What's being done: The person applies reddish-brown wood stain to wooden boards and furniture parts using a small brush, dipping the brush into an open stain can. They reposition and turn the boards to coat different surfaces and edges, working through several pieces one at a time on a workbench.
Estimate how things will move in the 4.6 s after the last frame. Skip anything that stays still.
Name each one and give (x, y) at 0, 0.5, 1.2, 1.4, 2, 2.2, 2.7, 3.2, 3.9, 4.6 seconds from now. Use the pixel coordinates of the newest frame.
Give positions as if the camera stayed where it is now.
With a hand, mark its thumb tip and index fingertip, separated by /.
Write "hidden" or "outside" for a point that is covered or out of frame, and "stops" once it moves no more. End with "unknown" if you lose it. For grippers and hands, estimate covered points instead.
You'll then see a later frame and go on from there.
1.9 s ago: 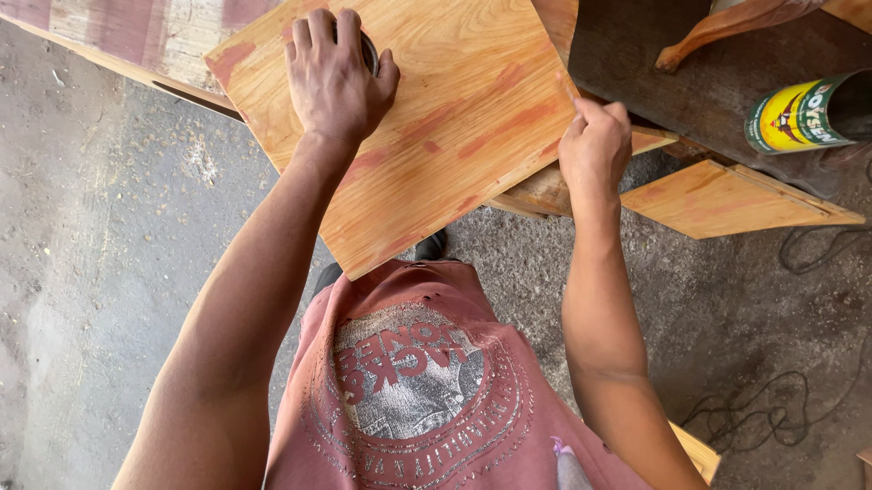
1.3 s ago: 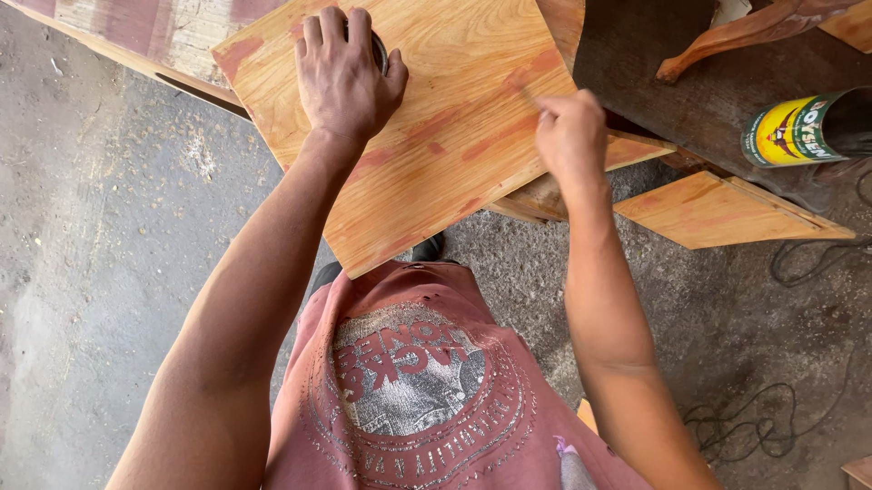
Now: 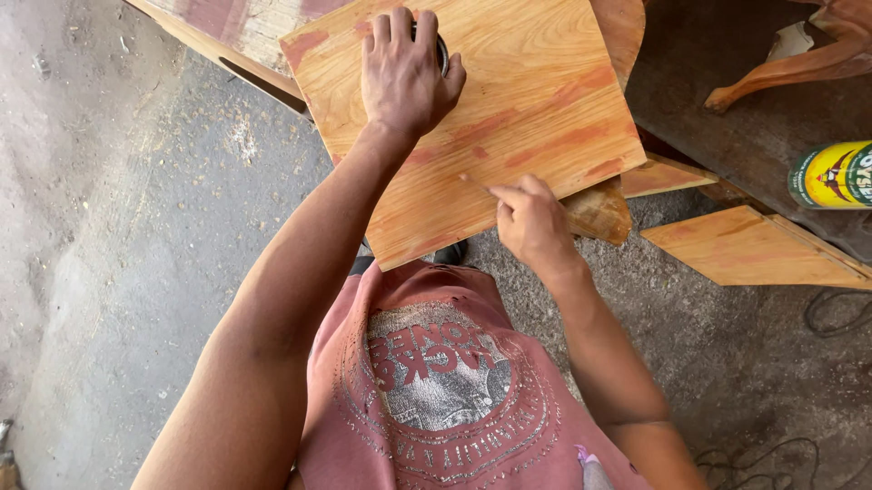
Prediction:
light wooden board with reddish patches: (466, 101) (466, 101) (466, 101) (466, 101) (466, 101) (466, 101) (466, 101) (465, 104) (541, 120) (504, 78)
small open can of reddish-brown stain: (437, 53) (436, 55) (295, 173) (214, 212) (188, 176) (188, 131) outside outside stops
small thin stain brush: (485, 189) (533, 172) (492, 233) (462, 249) (422, 181) (397, 196) (455, 228) (405, 250) (520, 290) (479, 70)
left hand: (455, 56)/(427, 31) (452, 56)/(423, 7) (323, 192)/(280, 124) (257, 217)/(215, 161) (235, 185)/(192, 134) (233, 147)/(186, 92) outside (371, 147)/(383, 163) (368, 32)/(380, 4) (331, 5)/outside
right hand: (512, 193)/(502, 179) (532, 201)/(533, 180) (496, 256)/(495, 236) (463, 266)/(461, 249) (424, 204)/(425, 186) (404, 213)/(402, 195) (449, 242)/(460, 231) (398, 262)/(412, 252) (496, 308)/(518, 301) (474, 158)/(483, 95)

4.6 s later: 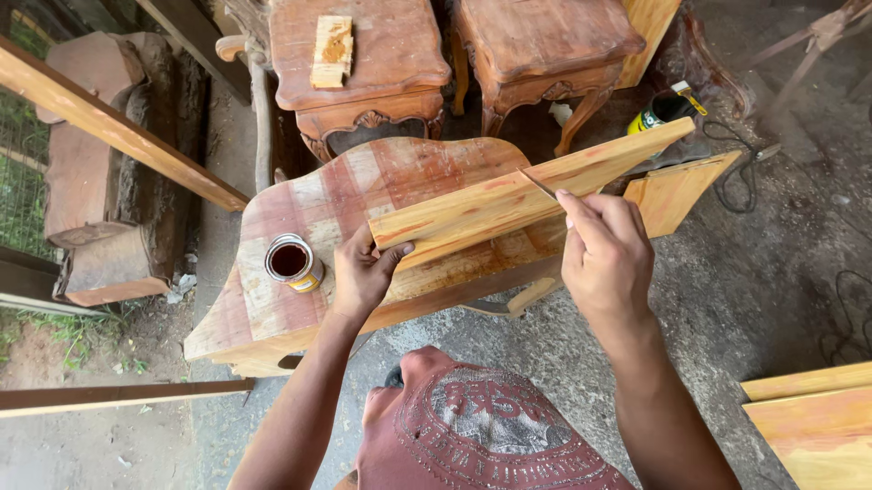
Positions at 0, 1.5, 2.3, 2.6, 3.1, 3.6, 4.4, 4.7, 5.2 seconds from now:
light wooden board with reddish patches: (525, 201) (505, 187) (481, 156) (482, 157) (483, 159) (488, 157) (477, 175) stops
small thin stain brush: (546, 191) (592, 169) (507, 163) (433, 177) (406, 187) (419, 181) (526, 164) (438, 199) (562, 173)
left hand: (409, 244)/(397, 229) (399, 233)/(388, 213) (381, 220)/(375, 191) (379, 224)/(375, 196) (382, 222)/(379, 198) (389, 219)/(383, 194) (392, 225)/(389, 209) (392, 232)/(388, 211) (397, 231)/(390, 217)
right hand: (572, 222)/(560, 195) (608, 193)/(604, 172) (500, 186)/(505, 164) (444, 194)/(444, 175) (431, 200)/(424, 181) (435, 204)/(424, 183) (519, 181)/(522, 162) (453, 213)/(449, 197) (571, 197)/(569, 180)

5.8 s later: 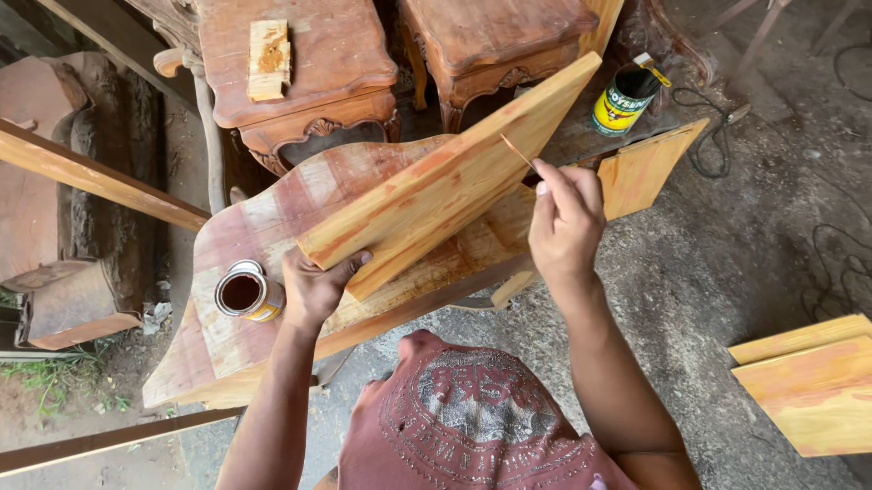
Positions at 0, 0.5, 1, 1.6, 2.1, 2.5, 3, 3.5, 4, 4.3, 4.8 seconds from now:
light wooden board with reddish patches: (444, 177) (468, 187) (479, 195) (493, 197) (484, 198) (480, 200) (472, 197) (465, 194) (464, 195) (465, 195) (469, 203)
small thin stain brush: (525, 158) (554, 141) (584, 161) (542, 192) (558, 183) (606, 148) (549, 173) (593, 139) (630, 121) (579, 143) (594, 144)
left hand: (367, 257)/(359, 237) (384, 268)/(373, 257) (394, 277)/(380, 258) (401, 280)/(390, 261) (395, 281)/(382, 263) (394, 281)/(379, 262) (387, 277)/(375, 257) (385, 275)/(372, 257) (380, 276)/(370, 260) (382, 275)/(369, 260) (388, 281)/(375, 261)
right hand: (545, 186)/(538, 161) (562, 174)/(562, 143) (616, 187)/(600, 161) (584, 203)/(565, 179) (582, 206)/(569, 182) (624, 171)/(616, 149) (590, 185)/(573, 164) (586, 163)/(582, 146) (638, 146)/(639, 121) (588, 175)/(588, 145) (619, 159)/(606, 142)

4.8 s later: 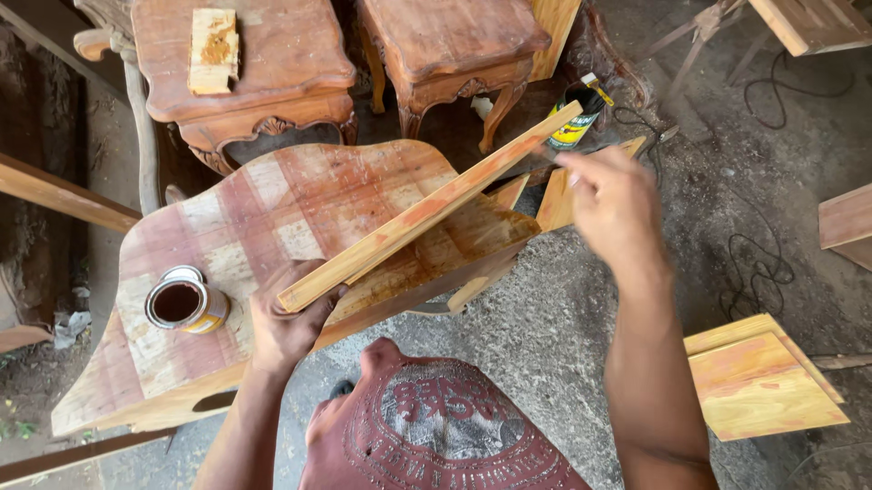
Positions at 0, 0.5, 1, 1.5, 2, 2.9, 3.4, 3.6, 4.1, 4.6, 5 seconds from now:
light wooden board with reddish patches: (428, 210) (430, 207) (431, 206) (422, 208) (428, 212) (428, 212) (428, 214) (427, 214) (430, 212) (418, 201) (403, 193)
small thin stain brush: (549, 155) (541, 153) (585, 137) (578, 136) (588, 130) (604, 120) (595, 117) (573, 146) (524, 168) (467, 199) (431, 205)
left hand: (342, 289)/(329, 269) (345, 287)/(331, 268) (344, 288)/(331, 272) (336, 287)/(322, 268) (342, 292)/(329, 273) (341, 293)/(328, 275) (341, 293)/(327, 275) (340, 293)/(325, 276) (342, 294)/(327, 275) (329, 282)/(316, 270) (317, 274)/(310, 260)
right hand: (572, 171)/(560, 153) (570, 167)/(559, 151) (598, 152)/(589, 133) (587, 156)/(574, 138) (601, 147)/(595, 127) (617, 144)/(605, 124) (607, 141)/(600, 125) (598, 150)/(587, 133) (547, 194)/(529, 171) (491, 216)/(487, 196) (448, 208)/(450, 201)

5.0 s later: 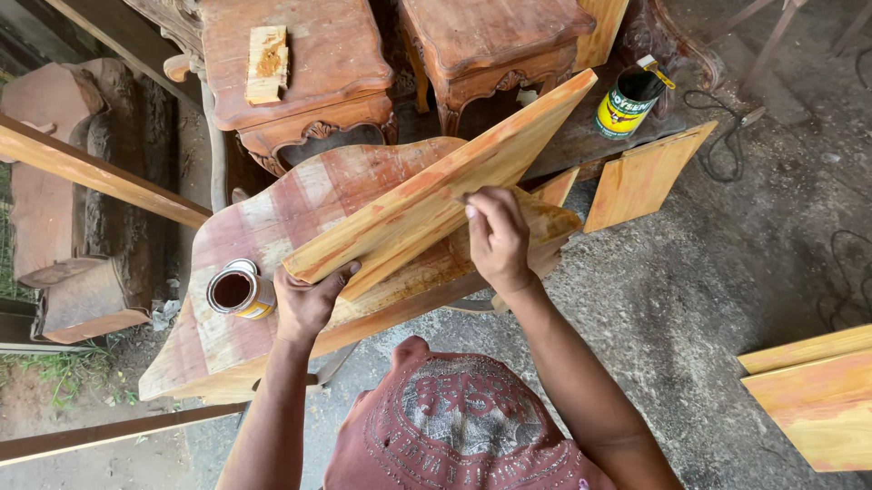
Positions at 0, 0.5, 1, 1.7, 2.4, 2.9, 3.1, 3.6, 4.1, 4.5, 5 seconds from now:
light wooden board with reddish patches: (436, 188) (437, 191) (441, 198) (447, 195) (423, 171) (435, 170) (440, 165) (401, 193) (421, 252) (428, 249) (433, 252)
small thin stain brush: (462, 199) (615, 102) (617, 95) (522, 158) (478, 205) (410, 179) (434, 186) (542, 309) (539, 293) (439, 276) (432, 264)
left hand: (354, 267)/(347, 254) (354, 270)/(346, 257) (358, 276)/(346, 264) (364, 273)/(352, 262) (344, 236)/(335, 220) (350, 234)/(341, 217) (351, 229)/(341, 212) (349, 248)/(333, 236) (369, 317)/(368, 316) (386, 341)/(391, 355) (286, 335)/(271, 338)
right hand: (479, 202)/(481, 194) (622, 116)/(624, 101) (633, 114)/(623, 100) (548, 160)/(533, 144) (499, 215)/(483, 197) (430, 179)/(405, 179) (453, 191)/(438, 183) (546, 316)/(544, 307) (549, 300)/(546, 291) (448, 283)/(442, 273) (447, 282)/(433, 272)

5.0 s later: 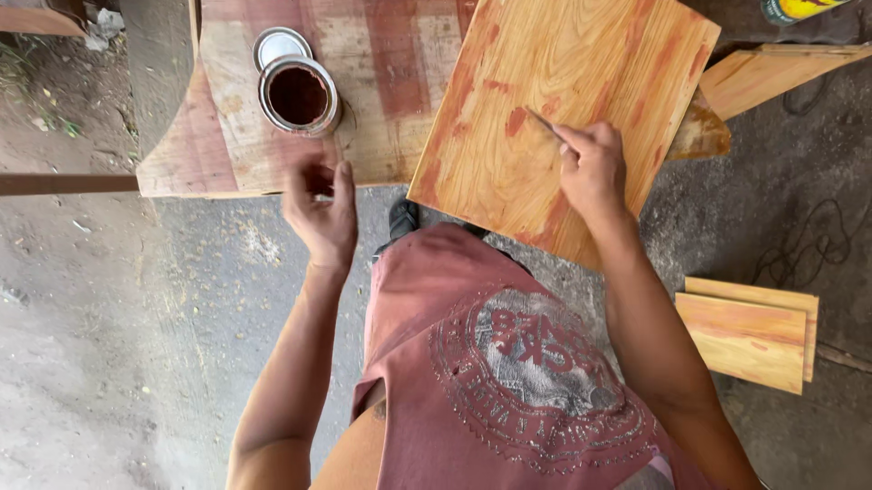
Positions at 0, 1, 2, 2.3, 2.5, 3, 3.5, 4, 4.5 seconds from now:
small open can of reddish-brown stain: (301, 98) (321, 99) (353, 106) stops
small thin stain brush: (548, 127) (538, 141) (500, 126) (503, 67) (488, 120) (476, 122) (447, 196) stops
left hand: (345, 167)/(322, 162) (359, 116)/(283, 81) (387, 136)/(321, 86) (388, 137)/(319, 86) (391, 138)/(319, 85) (392, 139)/(322, 77) stops
right hand: (555, 159)/(545, 138) (549, 160)/(544, 142) (520, 132)/(512, 117) (514, 87)/(507, 66) (506, 122)/(494, 104) (493, 135)/(483, 118) (475, 195)/(459, 185) (480, 206)/(460, 196) (474, 211)/(457, 203)

